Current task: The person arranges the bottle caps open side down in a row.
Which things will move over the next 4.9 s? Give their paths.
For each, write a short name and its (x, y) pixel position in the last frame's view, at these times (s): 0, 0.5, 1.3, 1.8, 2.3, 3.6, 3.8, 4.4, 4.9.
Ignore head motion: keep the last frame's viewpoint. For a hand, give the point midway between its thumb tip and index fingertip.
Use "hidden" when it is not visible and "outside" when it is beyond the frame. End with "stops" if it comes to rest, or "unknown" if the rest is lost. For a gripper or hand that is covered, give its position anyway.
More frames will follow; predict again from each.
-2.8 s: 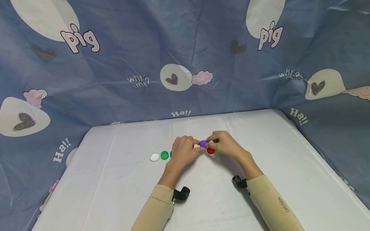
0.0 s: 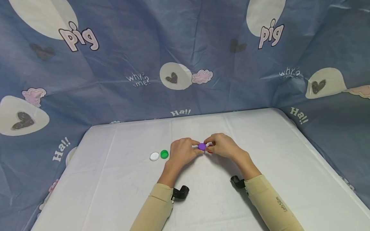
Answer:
left hand: (198, 147) (199, 149) (198, 149) (196, 150) (189, 151) (187, 148) stops
right hand: (201, 147) (200, 149) (200, 150) (197, 148) (192, 150) (189, 148) (189, 148) (189, 147) (191, 144)

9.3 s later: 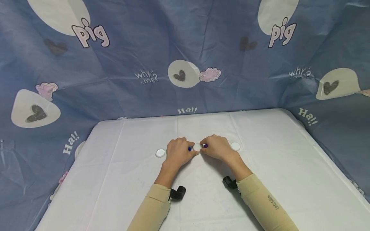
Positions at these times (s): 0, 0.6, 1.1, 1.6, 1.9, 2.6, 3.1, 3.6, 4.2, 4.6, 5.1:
dark blue bottle cap: (190, 149) (190, 149) (190, 149) (190, 149) (190, 149) (185, 150) (185, 147) stops
left hand: (193, 148) (193, 148) (192, 148) (188, 148) (184, 149) (183, 151) (181, 147) stops
right hand: (196, 147) (196, 147) (194, 146) (192, 147) (189, 148) (185, 150) (184, 146) stops

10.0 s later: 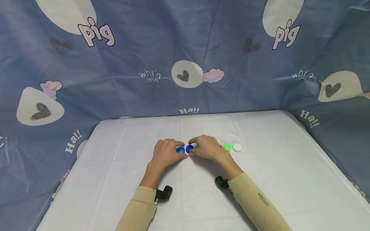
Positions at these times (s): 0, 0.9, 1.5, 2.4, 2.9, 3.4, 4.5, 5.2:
light blue bottle cap: (181, 150) (179, 150) (181, 146) (182, 144) stops
left hand: (182, 150) (177, 151) (178, 147) stops

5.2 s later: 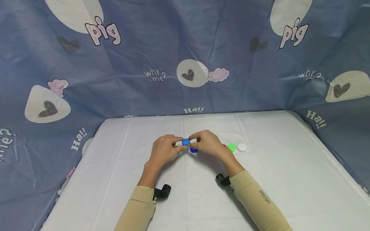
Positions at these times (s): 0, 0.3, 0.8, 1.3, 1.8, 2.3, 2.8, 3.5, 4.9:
left hand: (182, 144) (181, 145) (181, 146) (181, 147) (181, 149) (180, 149) (178, 149) (171, 150) (173, 146)
right hand: (184, 143) (184, 143) (183, 145) (183, 147) (183, 149) (183, 147) (180, 147) (174, 149) (175, 146)

